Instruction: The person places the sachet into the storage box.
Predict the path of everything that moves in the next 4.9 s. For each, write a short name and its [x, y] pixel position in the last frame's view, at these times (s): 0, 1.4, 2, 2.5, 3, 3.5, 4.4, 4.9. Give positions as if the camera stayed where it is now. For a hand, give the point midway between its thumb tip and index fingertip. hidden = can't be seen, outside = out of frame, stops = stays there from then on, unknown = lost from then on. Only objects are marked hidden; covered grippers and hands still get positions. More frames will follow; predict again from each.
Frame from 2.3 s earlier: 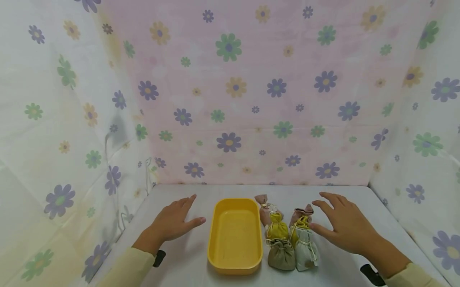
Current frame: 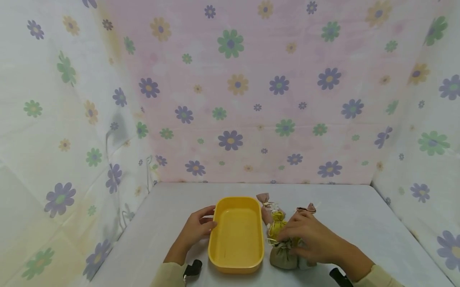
olive-gray drawstring sachet: [283, 257] [278, 238] [261, 224] [244, 217] [236, 214] stops
right hand: [278, 248] [274, 229] [256, 213] [237, 207] [228, 205] [227, 204] [231, 202] [243, 203]

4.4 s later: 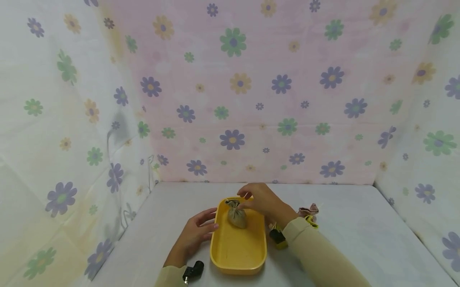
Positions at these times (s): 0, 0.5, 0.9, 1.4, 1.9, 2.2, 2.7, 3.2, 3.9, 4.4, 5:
pale blue-white drawstring sachet: [308, 256] [308, 256] [308, 256] [308, 256] [308, 256] [308, 256] [308, 256] [309, 253] [306, 252] [300, 245] [290, 234]
right hand: [233, 202] [245, 203] [253, 208] [269, 213] [286, 220] [301, 222] [306, 234] [301, 235] [300, 234] [298, 229] [288, 219]

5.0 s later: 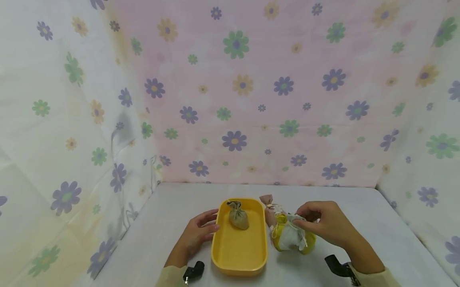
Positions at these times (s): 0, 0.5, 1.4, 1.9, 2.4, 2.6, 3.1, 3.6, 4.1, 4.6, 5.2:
pale blue-white drawstring sachet: [291, 234] [280, 227] [263, 212] [255, 211] [253, 213] [253, 214] [254, 214] [253, 217] stops
right hand: [290, 220] [278, 212] [260, 198] [253, 199] [249, 200] [249, 200] [249, 201] [247, 203] [248, 205] [250, 204] [261, 204]

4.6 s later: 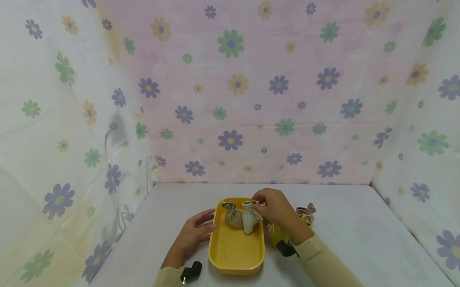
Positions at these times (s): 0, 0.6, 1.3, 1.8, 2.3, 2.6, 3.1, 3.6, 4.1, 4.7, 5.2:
yellow drawstring sachet: [277, 234] [277, 234] [277, 234] [277, 234] [277, 234] [279, 233] [279, 233] [277, 229] [277, 228] [274, 225] [271, 225]
right hand: [246, 204] [257, 203] [269, 205] [272, 211] [271, 218] [271, 218] [273, 217] [273, 216] [273, 213] [272, 209] [267, 208]

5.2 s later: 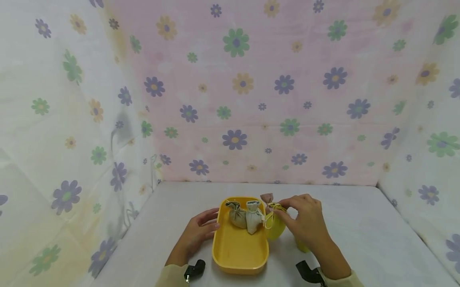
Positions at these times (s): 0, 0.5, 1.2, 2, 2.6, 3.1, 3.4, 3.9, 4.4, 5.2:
yellow drawstring sachet: [275, 225] [265, 226] [245, 225] [235, 229] stops
right hand: [271, 208] [258, 211] [238, 212] [227, 214] [225, 216] [225, 216] [228, 216] [242, 214] [267, 212] [295, 217]

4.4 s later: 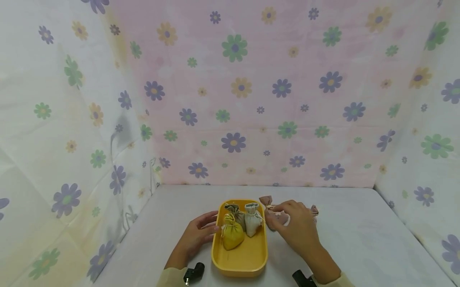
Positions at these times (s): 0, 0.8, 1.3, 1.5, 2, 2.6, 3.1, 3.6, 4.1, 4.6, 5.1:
yellow drawstring sachet: [304, 238] [304, 238] [304, 238] [304, 238] [304, 238] [305, 240] [305, 239] [297, 238] [290, 231] [287, 222] [279, 220]
right hand: [266, 214] [293, 218] [294, 219] [296, 220] [296, 222] [297, 223] [297, 223] [293, 222] [287, 214] [284, 206] [276, 204]

